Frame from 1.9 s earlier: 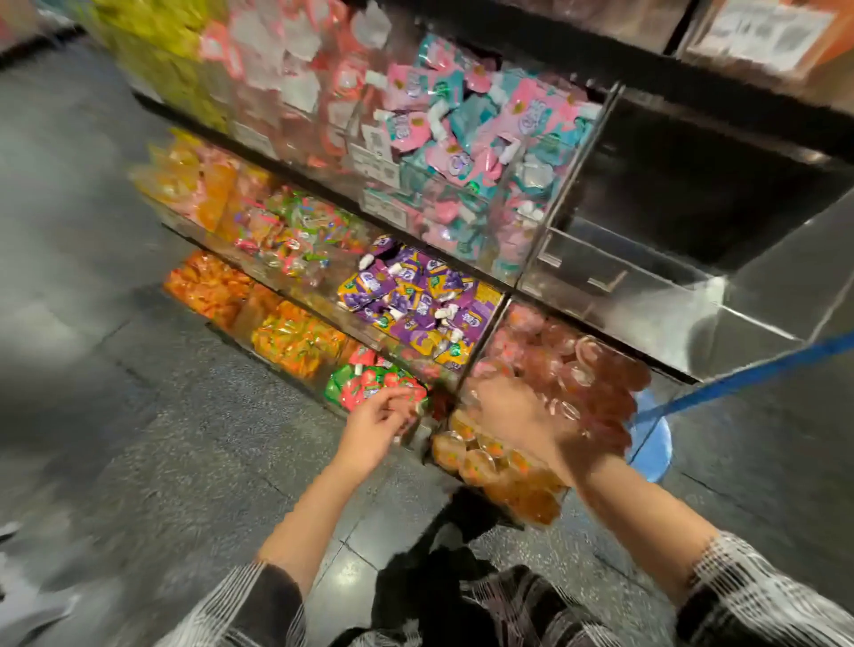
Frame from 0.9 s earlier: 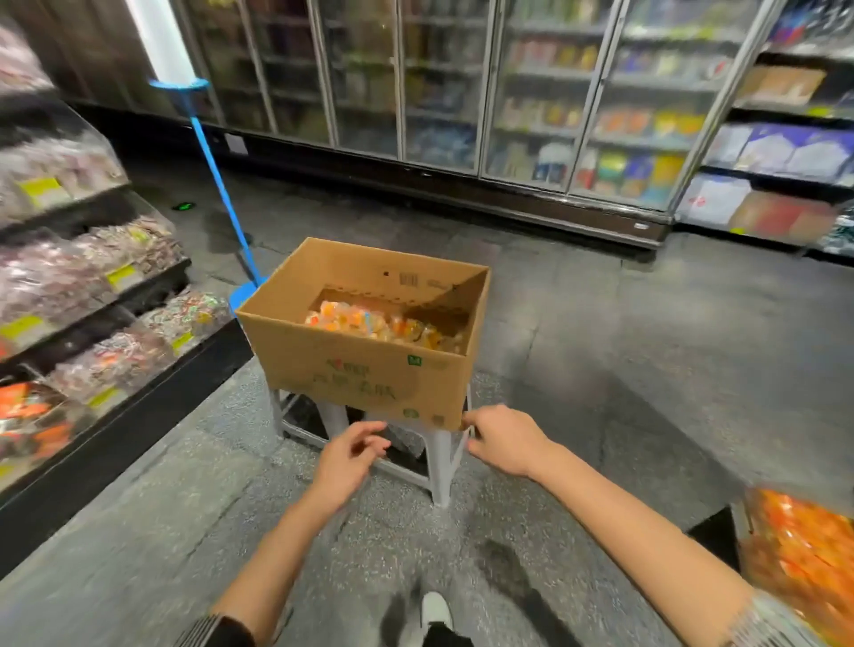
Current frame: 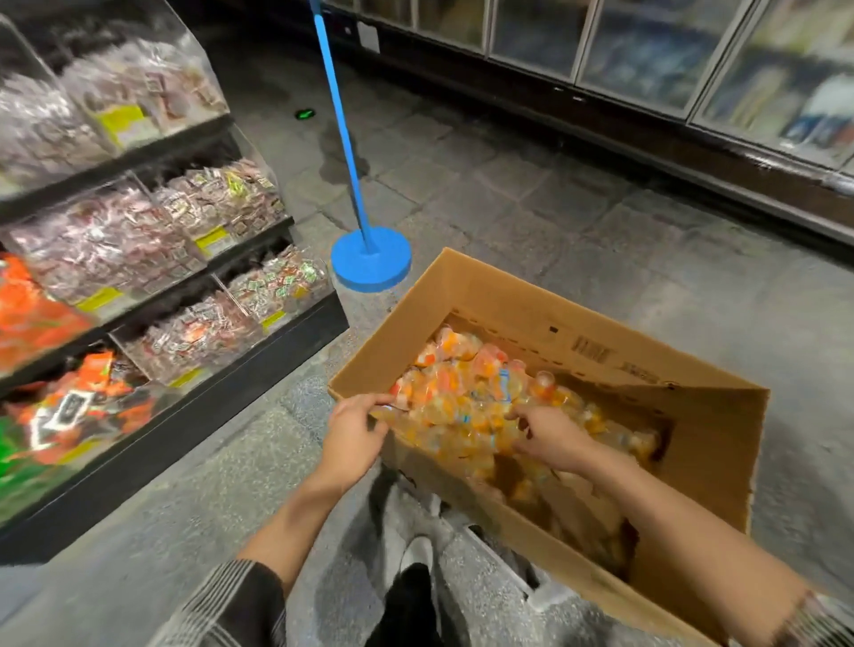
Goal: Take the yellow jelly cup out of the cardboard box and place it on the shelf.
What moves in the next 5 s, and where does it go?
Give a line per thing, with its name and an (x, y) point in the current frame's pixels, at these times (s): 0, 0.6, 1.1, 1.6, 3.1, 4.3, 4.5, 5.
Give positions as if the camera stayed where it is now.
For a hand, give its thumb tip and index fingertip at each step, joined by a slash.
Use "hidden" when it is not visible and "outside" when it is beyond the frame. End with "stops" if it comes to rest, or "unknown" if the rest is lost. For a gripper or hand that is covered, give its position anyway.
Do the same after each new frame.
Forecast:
pink jelly cup: hidden (471, 369) (461, 380) (384, 371) (387, 372) hidden hidden hidden
left hand: (381, 421)/(394, 399) (377, 374)/(393, 357) (391, 384)/(395, 344) (394, 376)/(391, 343) (399, 383)/(381, 351) unknown
right hand: (511, 442)/(507, 414) (461, 388)/(460, 368) (461, 385)/(466, 372) (395, 363)/(394, 372) (478, 462)/(481, 438) unknown

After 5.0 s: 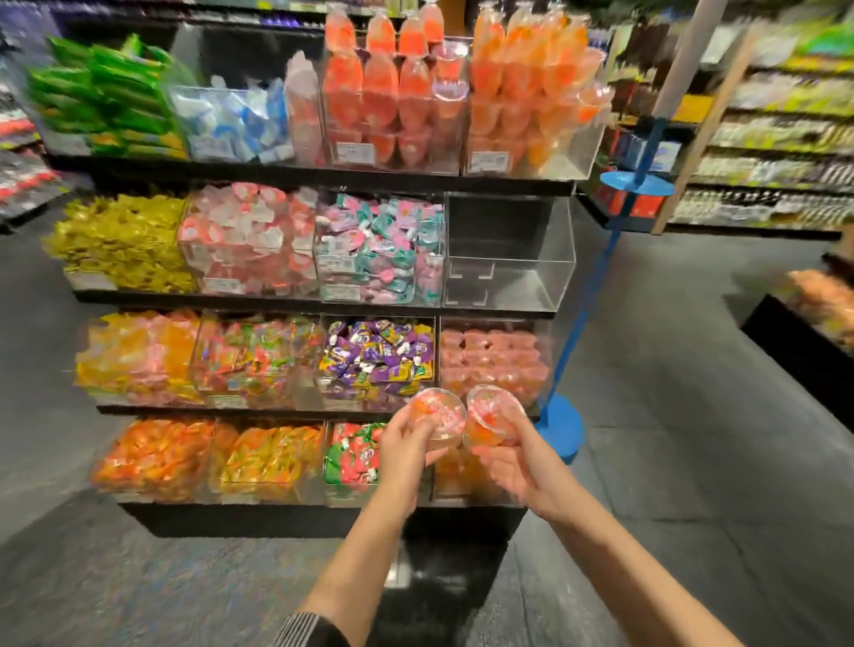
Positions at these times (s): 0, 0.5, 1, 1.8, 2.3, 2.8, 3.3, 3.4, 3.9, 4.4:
pink jelly cup: (436, 415) (409, 351) (427, 344) (427, 344) (426, 347) (444, 338) (480, 334) (478, 329) (479, 325) (479, 315)
pink jelly cup: (491, 414) (463, 347) (454, 332) (453, 327) stops
left hand: (435, 418)/(422, 399) (412, 362)/(395, 358) (433, 354)/(423, 347) (429, 348)/(422, 343) (428, 350)/(421, 344) (448, 339)/(443, 335) (448, 348)/(431, 333) (449, 356)/(428, 339) (449, 350)/(429, 343) (429, 378)/(431, 367)
right hand: (500, 406)/(476, 430) (469, 356)/(464, 360) (455, 344)/(451, 342) (443, 337)/(457, 333) (442, 329)/(456, 326) (450, 362)/(452, 346) (466, 340)/(484, 339) (468, 333)/(481, 333) (465, 333)/(479, 330) (455, 365)/(454, 358)

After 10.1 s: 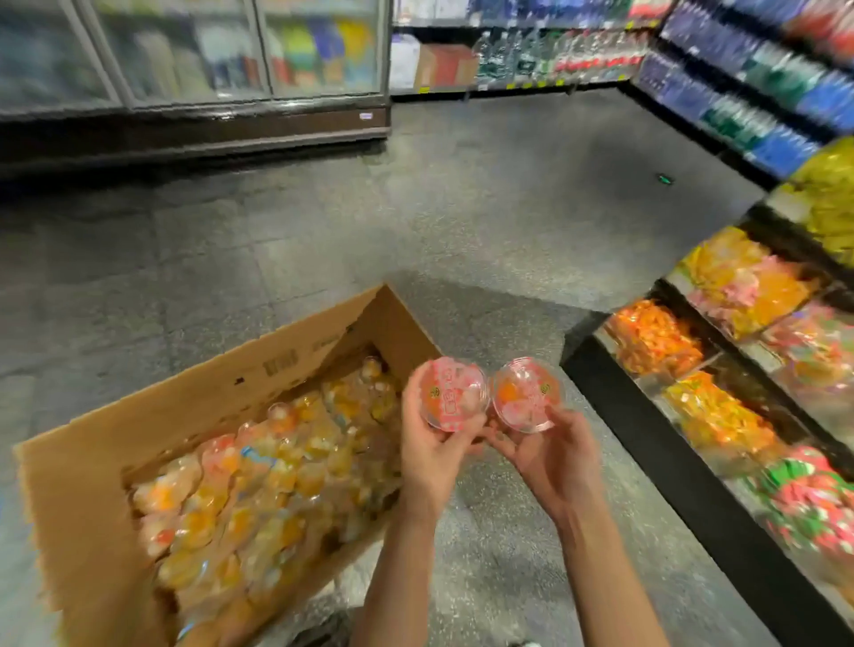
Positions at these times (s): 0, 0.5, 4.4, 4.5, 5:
pink jelly cup: (452, 394) outside outside outside hidden
pink jelly cup: (526, 395) outside outside outside hidden
left hand: (485, 415)/(439, 365) outside outside outside outside
right hand: (531, 411)/(497, 394) outside outside outside outside

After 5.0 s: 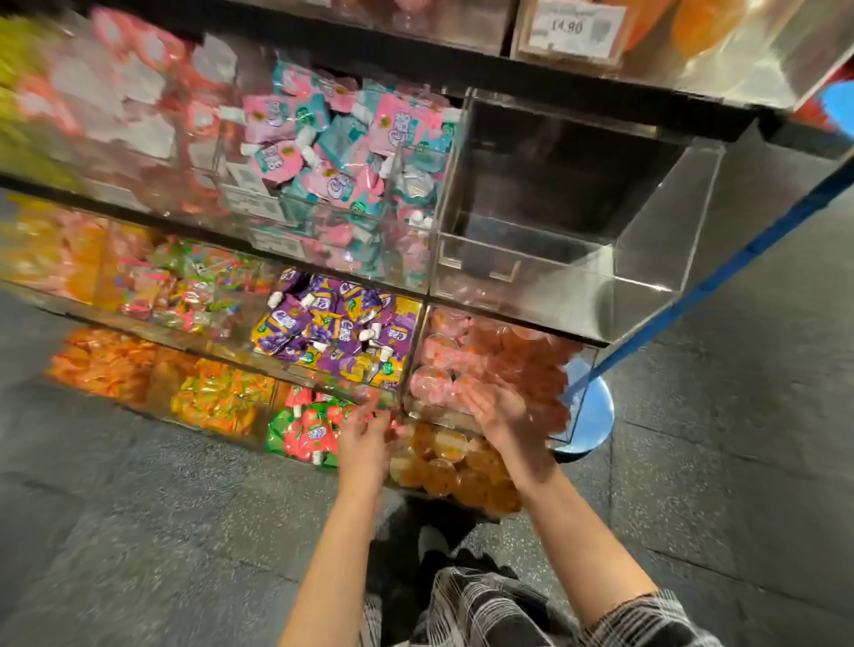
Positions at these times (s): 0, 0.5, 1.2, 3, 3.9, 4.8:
left hand: (385, 414)/(380, 401) outside outside unknown
right hand: (486, 389)/(476, 381) (121, 547)/(98, 535) outside outside unknown

